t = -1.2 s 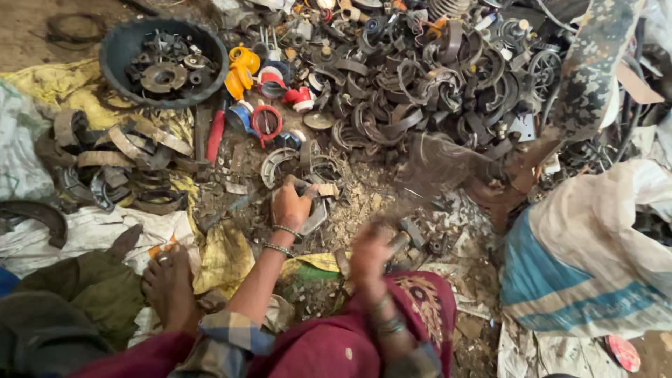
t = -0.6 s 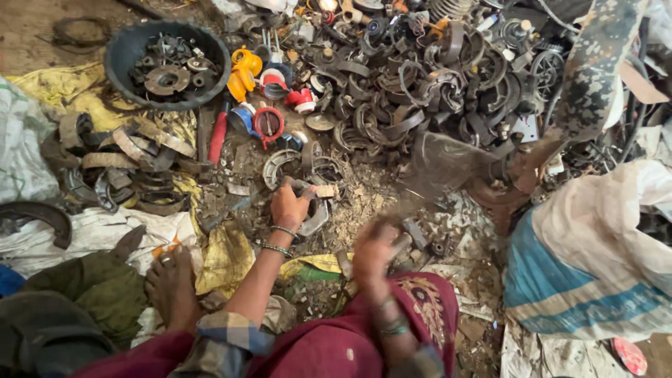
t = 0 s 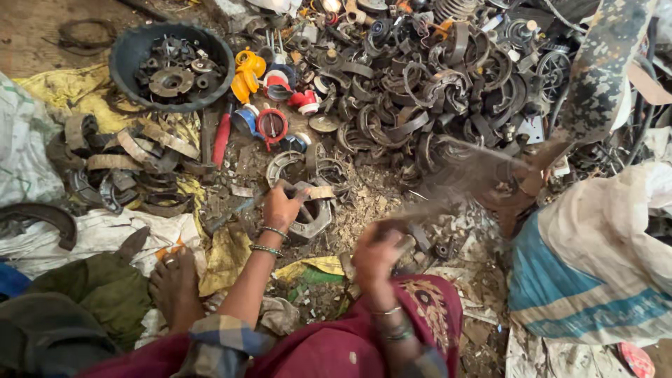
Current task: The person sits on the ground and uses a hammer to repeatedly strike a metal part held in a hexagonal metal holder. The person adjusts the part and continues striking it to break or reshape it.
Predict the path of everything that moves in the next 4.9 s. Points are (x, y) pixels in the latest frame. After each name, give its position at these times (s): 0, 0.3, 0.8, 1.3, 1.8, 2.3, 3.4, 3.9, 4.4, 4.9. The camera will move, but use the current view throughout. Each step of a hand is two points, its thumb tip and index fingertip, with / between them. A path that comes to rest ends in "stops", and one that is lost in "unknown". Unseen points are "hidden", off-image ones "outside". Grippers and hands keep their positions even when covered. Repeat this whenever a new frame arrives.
long curved cleaver blade: (446, 192) (397, 165) (343, 208) (329, 204) (474, 184) (526, 223) (351, 207) (367, 200) (348, 201) (351, 202)
curved brake shoe with tan lining: (310, 192) (307, 190) (314, 199) (303, 197) (307, 193) (309, 199) (312, 208) (301, 209) stops
left hand: (308, 194)/(291, 195) (307, 195)/(291, 191) (315, 194)/(295, 185) (308, 198)/(286, 194) (307, 196)/(287, 193) (311, 198)/(291, 194) (316, 212)/(305, 208) (303, 226)/(302, 224) (309, 224)/(308, 226) (314, 223)/(313, 226)
right hand: (365, 230)/(374, 225) (367, 233)/(377, 229) (342, 244)/(347, 241) (337, 248)/(345, 241) (381, 218)/(395, 215) (399, 228)/(409, 220) (342, 259)/(353, 255) (351, 246)/(357, 245) (341, 249)/(351, 247) (342, 250)/(350, 246)

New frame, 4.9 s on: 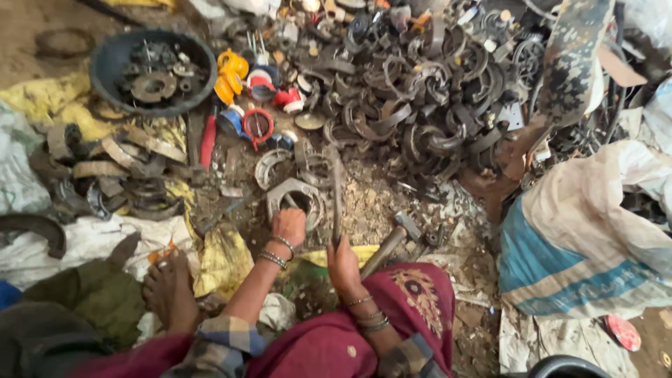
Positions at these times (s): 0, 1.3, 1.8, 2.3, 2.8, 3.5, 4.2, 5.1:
long curved cleaver blade: (337, 197) (340, 194) (358, 192) (344, 203) (318, 208) (441, 180) (502, 223) (340, 203)
curved brake shoe with tan lining: (292, 205) (293, 206) (293, 204) (300, 221) (293, 210) (299, 211) (306, 214) (301, 230)
left hand: (302, 220)/(301, 222) (302, 219)/(301, 222) (300, 222)/(300, 225) (292, 229)/(295, 220) (291, 218)/(289, 205) (295, 219)/(292, 216) (299, 222)/(294, 218) (294, 214)/(292, 215)
right hand: (331, 245)/(338, 241) (329, 239)/(339, 240) (335, 236)/(342, 237) (335, 245)/(343, 246) (326, 256)/(334, 250) (362, 224)/(367, 221) (370, 226)/(374, 224) (334, 255)/(346, 246)

